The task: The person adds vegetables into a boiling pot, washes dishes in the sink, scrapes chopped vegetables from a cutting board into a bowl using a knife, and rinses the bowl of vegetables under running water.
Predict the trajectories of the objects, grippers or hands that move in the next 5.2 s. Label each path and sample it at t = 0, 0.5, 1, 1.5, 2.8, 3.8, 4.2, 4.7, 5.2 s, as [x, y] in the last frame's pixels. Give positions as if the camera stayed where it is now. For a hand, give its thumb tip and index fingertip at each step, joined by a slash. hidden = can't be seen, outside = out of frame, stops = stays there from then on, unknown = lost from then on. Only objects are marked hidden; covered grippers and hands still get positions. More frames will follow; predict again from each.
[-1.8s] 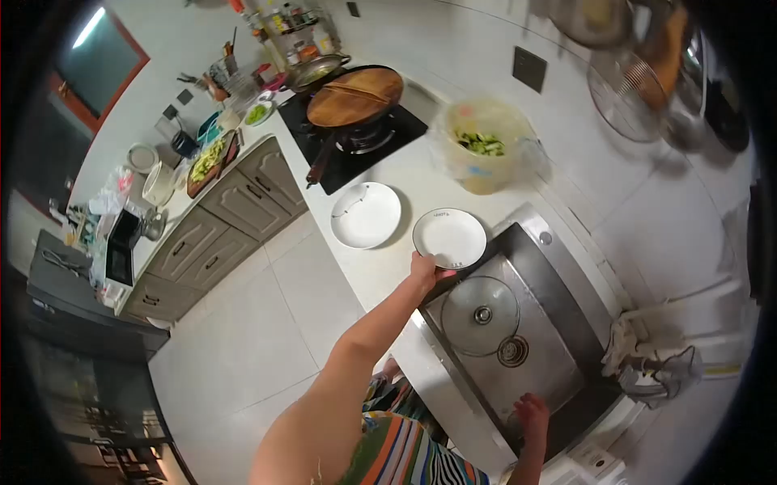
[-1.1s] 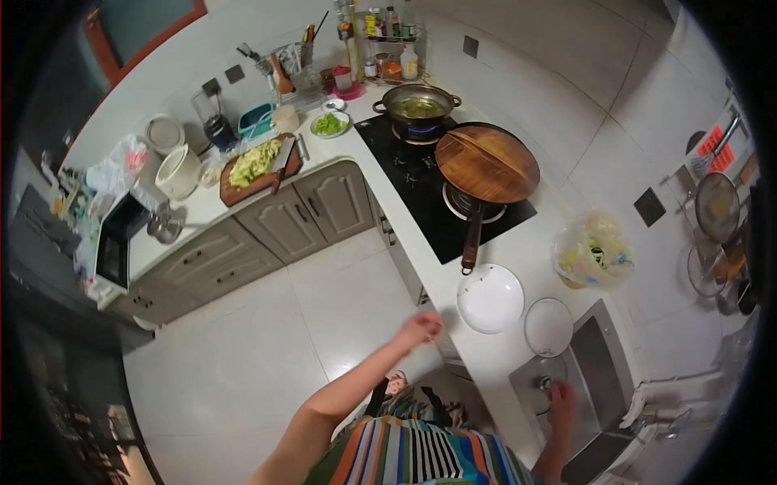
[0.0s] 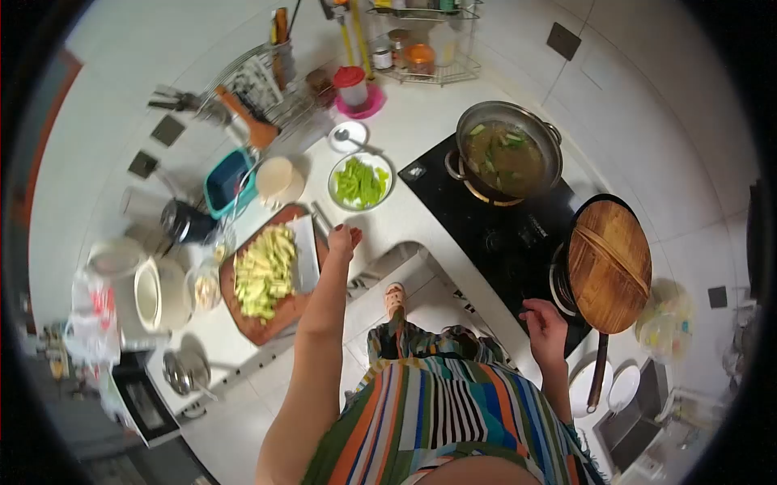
black-rimmed white dish: [361, 182] [359, 184] [419, 124] [504, 113] [613, 376] [646, 451] [650, 441] [652, 425] [642, 432]
green pepper strips: [359, 182] [358, 184] [414, 118] [508, 134] [522, 167] stops
left hand: [346, 224]/[346, 224] [344, 207]/[339, 198] [390, 129]/[387, 120] [487, 105]/[485, 91] [605, 375]/[615, 357] [646, 450]/[646, 440] [647, 443]/[647, 434] [647, 421]/[644, 417] [648, 428]/[647, 423]
right hand: [531, 313]/[528, 306] [475, 255]/[473, 247] [418, 116]/[420, 90] [496, 143]/[497, 127] outside [639, 470]/[642, 468] [658, 431]/[660, 430] [655, 439]/[653, 437] [659, 430]/[657, 428]

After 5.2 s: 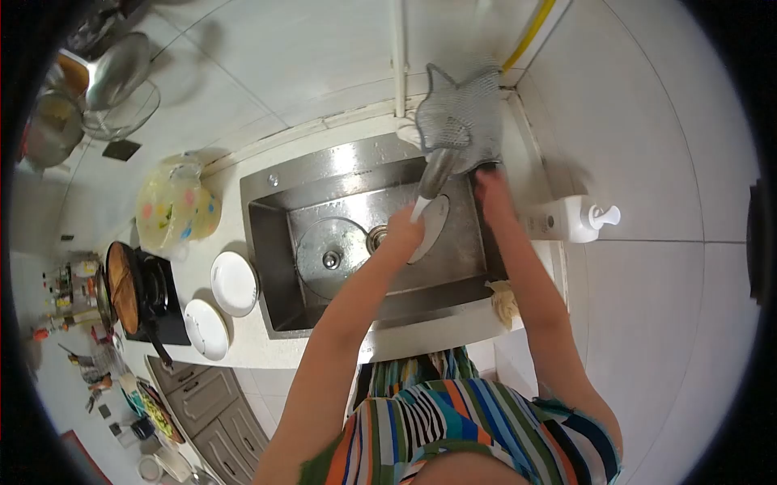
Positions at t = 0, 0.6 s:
black-rimmed white dish: [426, 228] [416, 248]
left hand: [420, 215]/[414, 208] [364, 309]/[356, 272]
right hand: [479, 173]/[479, 171] [440, 259]/[442, 242]

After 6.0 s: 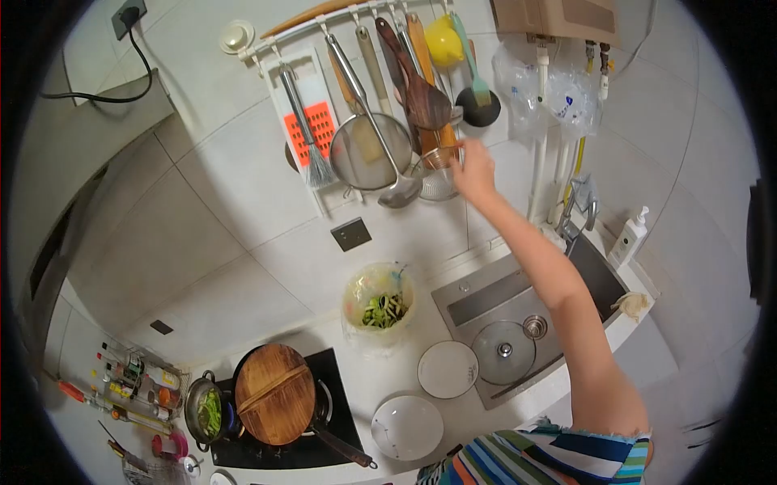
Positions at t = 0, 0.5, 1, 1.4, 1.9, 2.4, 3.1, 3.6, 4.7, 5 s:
wire skimmer: [437, 173] [446, 176] [480, 161] [429, 363] outside outside outside outside [154, 443] [174, 430]
long-handled steel ladle: hidden hidden hidden hidden hidden hidden [137, 457] [153, 474] [169, 478] [169, 478]
left hand: outside/[386, 483] outside/[393, 482] [401, 480]/[401, 473] [384, 449]/[413, 432] outside outside outside outside [183, 465]/[184, 462] [193, 479]/[198, 476]
right hand: [451, 155]/[460, 147] [441, 146]/[457, 127] [490, 123]/[496, 121] [441, 390]/[425, 392] [377, 119]/[398, 113] [320, 166]/[333, 148] [155, 466]/[154, 464] [160, 469]/[158, 466] outside/[178, 468] [201, 458]/[201, 445]

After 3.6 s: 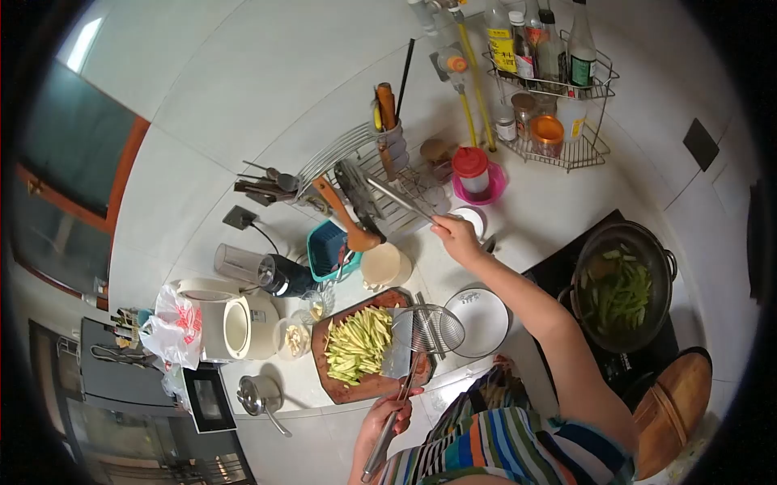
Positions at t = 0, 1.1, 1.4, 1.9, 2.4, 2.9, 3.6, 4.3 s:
black-rimmed white dish: [474, 321] [474, 321] [474, 321] [474, 321] [474, 321] [473, 314] [454, 287] [454, 287]
wire skimmer: [430, 329] [531, 234] [605, 312] [653, 315] [597, 308] [619, 327] [601, 319] [602, 321]
long-handled steel ladle: [398, 199] [415, 224] stops
left hand: [401, 404]/[417, 391] [529, 338]/[533, 328] [517, 385]/[527, 380] [446, 357]/[451, 355] [457, 357]/[462, 360] [460, 340]/[466, 338] [446, 323]/[453, 320] [432, 345]/[437, 338]
right hand: [436, 227]/[436, 217] [501, 391]/[529, 357] [596, 434]/[615, 414] [628, 421]/[649, 405] [593, 420]/[613, 401] [624, 387]/[643, 371] [606, 427]/[622, 407] [621, 417]/[636, 392]

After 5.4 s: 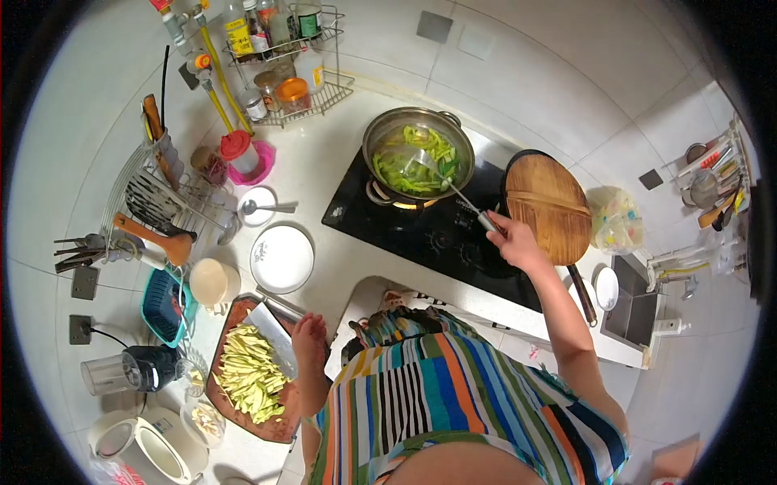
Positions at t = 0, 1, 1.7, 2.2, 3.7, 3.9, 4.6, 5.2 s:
wire skimmer: [413, 154] [289, 271] [311, 284] stops
gray cabinet door: hidden hidden hidden [314, 382] [324, 440] [325, 437] [334, 381] [334, 381]
plain white bowl: hidden hidden hidden hidden hidden [338, 362] [515, 441] outside
left hand: [309, 320]/[310, 314] [314, 346]/[315, 340] [368, 412]/[367, 407] [364, 404]/[364, 401] [354, 457]/[341, 458] [353, 453]/[340, 454] [494, 464]/[486, 443] outside
right hand: [491, 234]/[492, 213] [397, 289]/[388, 274] [388, 320]/[378, 312] [343, 347]/[336, 337] [310, 349]/[311, 345] [355, 361]/[355, 360] [543, 437]/[536, 433] [613, 363]/[620, 348]

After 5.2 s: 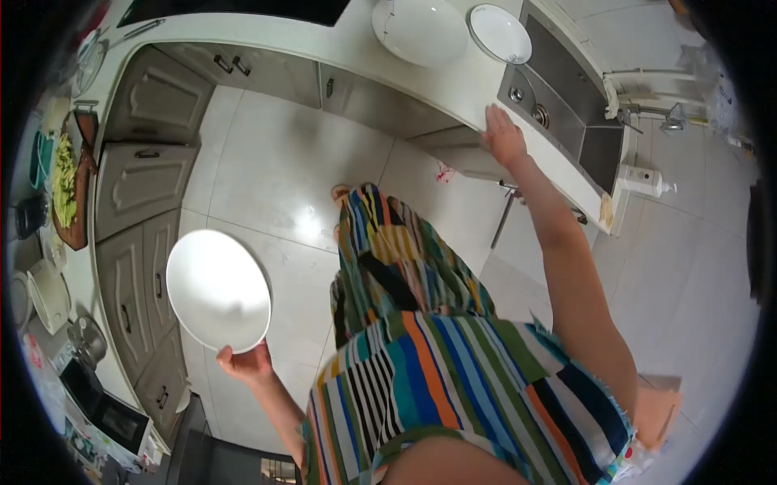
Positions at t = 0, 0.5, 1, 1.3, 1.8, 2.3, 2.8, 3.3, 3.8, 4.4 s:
plain white bowl: [218, 291] [239, 345] [235, 358] [223, 365] [158, 353] [136, 358] [129, 354] [130, 329] [109, 271] [122, 207]
left hand: [227, 349]/[217, 311] [256, 385]/[244, 361] [256, 395]/[243, 372] [248, 403]/[234, 383] [169, 380]/[170, 364] [143, 380]/[147, 367] [135, 374]/[140, 362] [134, 353]/[139, 339] [108, 304]/[116, 287] [107, 250]/[118, 226]
right hand: [487, 135]/[490, 107] [482, 130]/[480, 102] [470, 125]/[469, 101] [475, 128]/[477, 104] [433, 159]/[439, 163] [183, 150]/[190, 146] [250, 155]/[256, 155] [217, 141]/[226, 138] [272, 155]/[278, 154] [411, 236]/[412, 237]

